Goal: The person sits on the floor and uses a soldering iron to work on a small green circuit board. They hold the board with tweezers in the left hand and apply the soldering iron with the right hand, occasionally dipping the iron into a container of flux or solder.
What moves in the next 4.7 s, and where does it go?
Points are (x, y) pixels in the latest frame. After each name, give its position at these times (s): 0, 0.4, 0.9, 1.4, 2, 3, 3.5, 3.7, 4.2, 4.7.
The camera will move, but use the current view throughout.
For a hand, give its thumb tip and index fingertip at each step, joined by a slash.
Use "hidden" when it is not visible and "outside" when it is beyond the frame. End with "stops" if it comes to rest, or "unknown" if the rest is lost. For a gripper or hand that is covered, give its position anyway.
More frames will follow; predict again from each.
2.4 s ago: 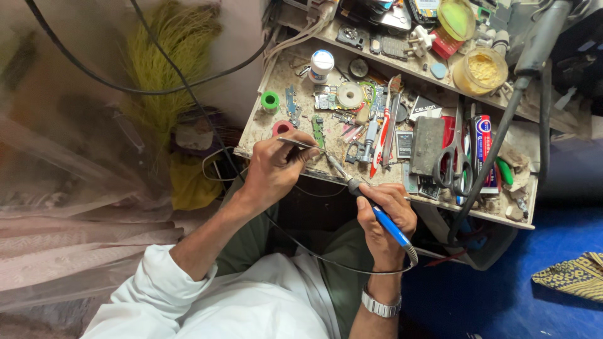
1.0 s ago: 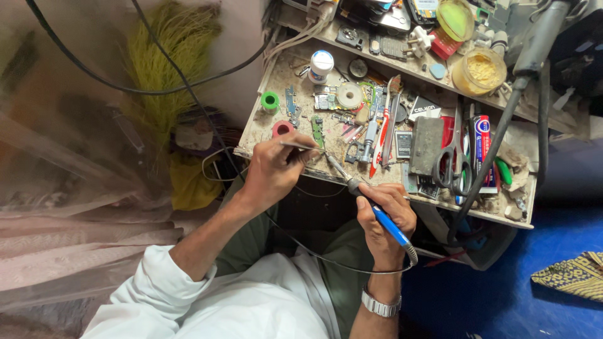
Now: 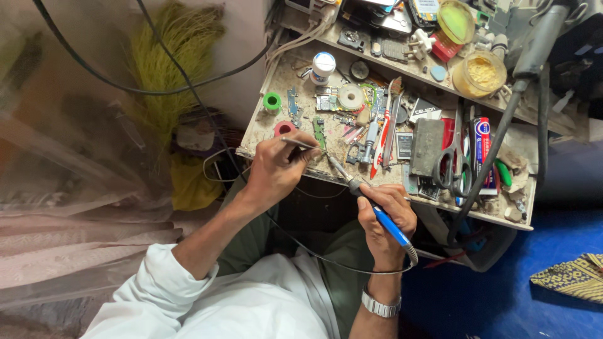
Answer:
blue-handled soldering iron: (372, 205) (372, 205) (371, 205) (372, 205) (372, 206) (372, 205) (373, 205) (383, 207) (402, 215) (395, 213)
right hand: (359, 199)/(363, 187) (359, 199)/(364, 186) (359, 199)/(364, 187) (358, 199)/(363, 187) (360, 199)/(364, 187) (359, 199)/(364, 186) (359, 199)/(363, 186) (373, 204)/(375, 189) (394, 206)/(395, 196) (386, 204)/(389, 194)

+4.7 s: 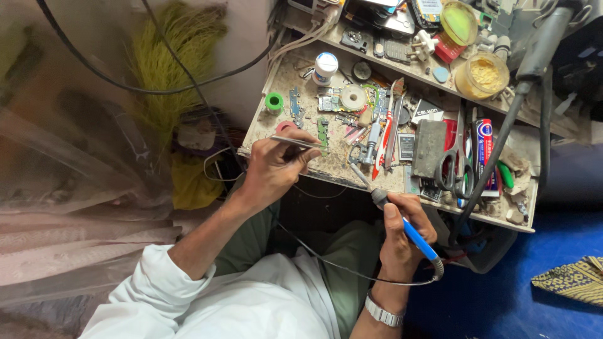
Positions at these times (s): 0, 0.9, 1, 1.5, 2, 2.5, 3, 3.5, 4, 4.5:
blue-handled soldering iron: (397, 215) (399, 204) (396, 204) (386, 208) stops
metal tweezers: (297, 142) (381, 66) (424, 34) (474, 35) (475, 41) (474, 36) (468, 36) (471, 37) (481, 37) (486, 39)
left hand: (319, 153)/(317, 143) (395, 79)/(397, 69) (439, 59)/(443, 51) (477, 53)/(475, 41) (475, 60)/(474, 46) (477, 53)/(474, 44) (471, 57)/(470, 46) (475, 58)/(474, 46) (483, 56)/(482, 44) (489, 58)/(489, 46)
right hand: (388, 205)/(391, 195) (393, 195)/(398, 188) (389, 195)/(395, 190) (378, 197)/(384, 192) (373, 196)/(379, 191) stops

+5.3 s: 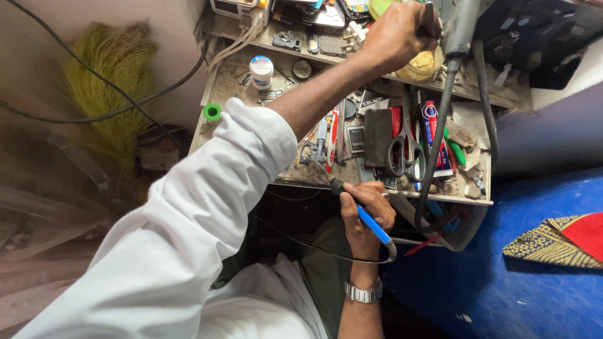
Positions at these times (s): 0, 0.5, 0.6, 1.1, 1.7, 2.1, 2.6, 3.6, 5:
metal tweezers: (430, 24) (367, 12) (304, 58) (248, 157) (263, 157) (262, 157) (263, 157) (259, 159) (258, 148)
left hand: (434, 40)/(434, 34) (379, 29)/(376, 21) (327, 66)/(325, 60) (269, 158)/(271, 147) (276, 163)/(276, 151) (275, 164)/(276, 152) (275, 164)/(277, 152) (270, 164)/(277, 157) (276, 157)/(275, 147)

